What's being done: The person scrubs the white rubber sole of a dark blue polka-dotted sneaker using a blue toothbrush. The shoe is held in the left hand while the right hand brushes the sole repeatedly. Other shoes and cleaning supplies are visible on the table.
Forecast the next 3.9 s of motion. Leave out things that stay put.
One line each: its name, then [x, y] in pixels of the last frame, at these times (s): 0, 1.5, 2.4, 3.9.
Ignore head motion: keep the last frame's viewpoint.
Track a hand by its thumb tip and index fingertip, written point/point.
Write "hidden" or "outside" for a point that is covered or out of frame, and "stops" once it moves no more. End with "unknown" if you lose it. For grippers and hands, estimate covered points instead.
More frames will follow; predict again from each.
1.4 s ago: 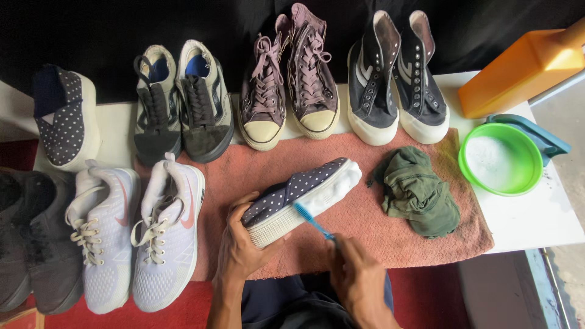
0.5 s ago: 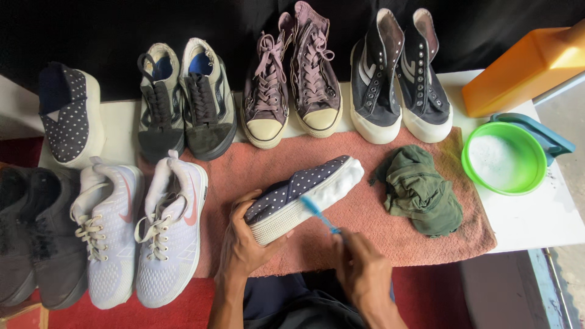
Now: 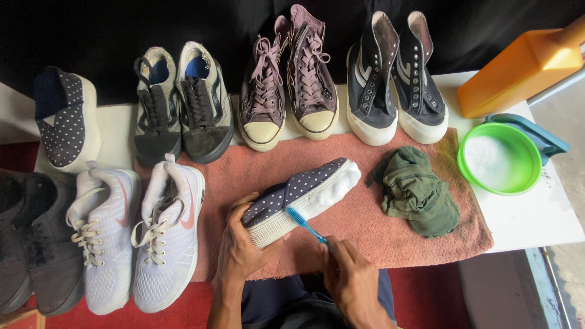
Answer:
blue toothbrush: [318, 237] [321, 232] [326, 228] [347, 220]
right hand: [322, 250]/[324, 240] [327, 245]/[329, 237] [331, 237]/[334, 234] [351, 234]/[350, 228]

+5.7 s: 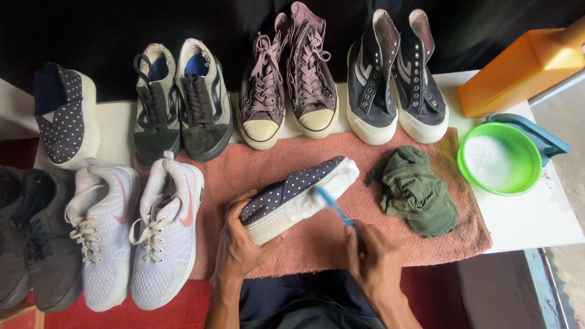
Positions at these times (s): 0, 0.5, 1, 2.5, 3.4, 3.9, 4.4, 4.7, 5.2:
blue toothbrush: [344, 218] [352, 211] [368, 198] [369, 203] [375, 207] [370, 212] [367, 213] [386, 192] [373, 202]
right hand: [349, 231]/[347, 225] [356, 224]/[352, 220] [372, 211]/[372, 208] [374, 214]/[370, 213] [380, 215]/[376, 223] [373, 220]/[369, 217] [373, 222]/[369, 222] [391, 202]/[381, 214] [377, 213]/[373, 221]

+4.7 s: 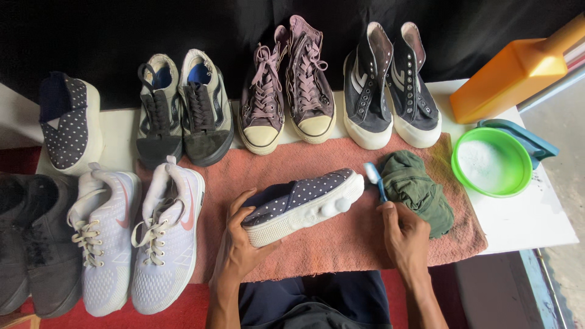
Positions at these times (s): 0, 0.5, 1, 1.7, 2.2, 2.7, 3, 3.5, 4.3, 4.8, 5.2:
blue toothbrush: [382, 194] [370, 203] [373, 199] [377, 200] [371, 205] [377, 205] [369, 210] [360, 214] [348, 227] [355, 219] [337, 228]
right hand: [388, 203]/[378, 216] [375, 214]/[370, 222] [378, 210]/[377, 224] [382, 209]/[378, 214] [377, 215]/[374, 214] [381, 216]/[378, 216] [374, 220]/[373, 217] [365, 223]/[366, 219] [352, 233]/[352, 229] [357, 234]/[357, 227] [339, 240]/[341, 232]

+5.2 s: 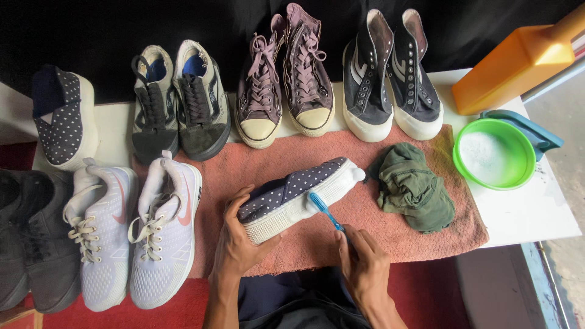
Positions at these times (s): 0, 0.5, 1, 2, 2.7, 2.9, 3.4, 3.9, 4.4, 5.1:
blue toothbrush: [335, 223] [335, 223] [343, 223] [312, 237] [344, 220] [321, 231] [352, 217] [356, 212] [361, 210] [371, 203]
right hand: [338, 236]/[339, 228] [338, 237]/[339, 228] [345, 237]/[347, 228] [317, 249]/[315, 241] [347, 233]/[347, 225] [326, 243]/[326, 233] [355, 231]/[356, 223] [361, 224]/[360, 214] [365, 220]/[364, 213] [377, 214]/[375, 210]

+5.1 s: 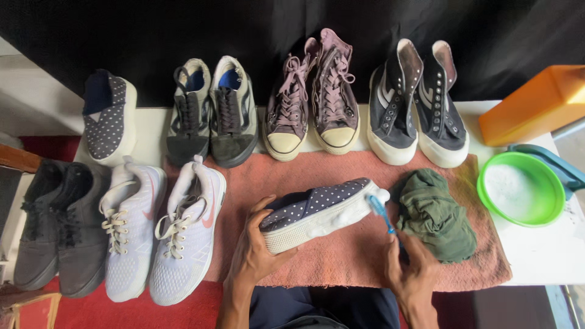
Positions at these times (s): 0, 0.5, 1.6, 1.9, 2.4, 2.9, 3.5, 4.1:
blue toothbrush: [388, 225] [410, 218] [394, 227] [394, 229] [389, 220] [391, 212] [387, 217] [386, 218]
right hand: [394, 237]/[392, 233] [411, 231]/[405, 231] [399, 239]/[395, 235] [398, 239]/[396, 234] [394, 232]/[391, 228] [391, 224]/[390, 221] [392, 229]/[391, 225] [391, 229]/[391, 227]

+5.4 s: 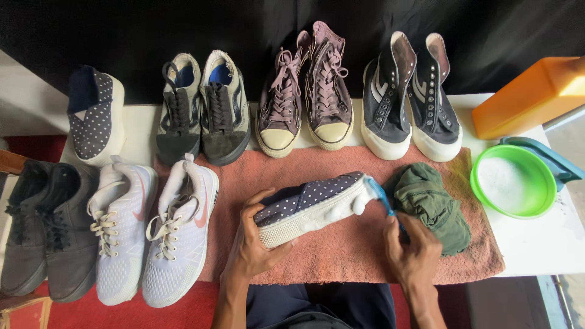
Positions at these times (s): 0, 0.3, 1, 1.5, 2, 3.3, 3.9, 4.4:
blue toothbrush: [388, 207] [387, 211] [387, 210] [391, 204] [387, 208] [381, 213] [377, 214] [382, 210]
right hand: [392, 218]/[393, 216] [390, 222]/[391, 219] [392, 222]/[389, 224] [394, 214]/[394, 216] [391, 220]/[391, 219] [385, 225]/[385, 221] [381, 225]/[382, 223] [387, 222]/[387, 220]

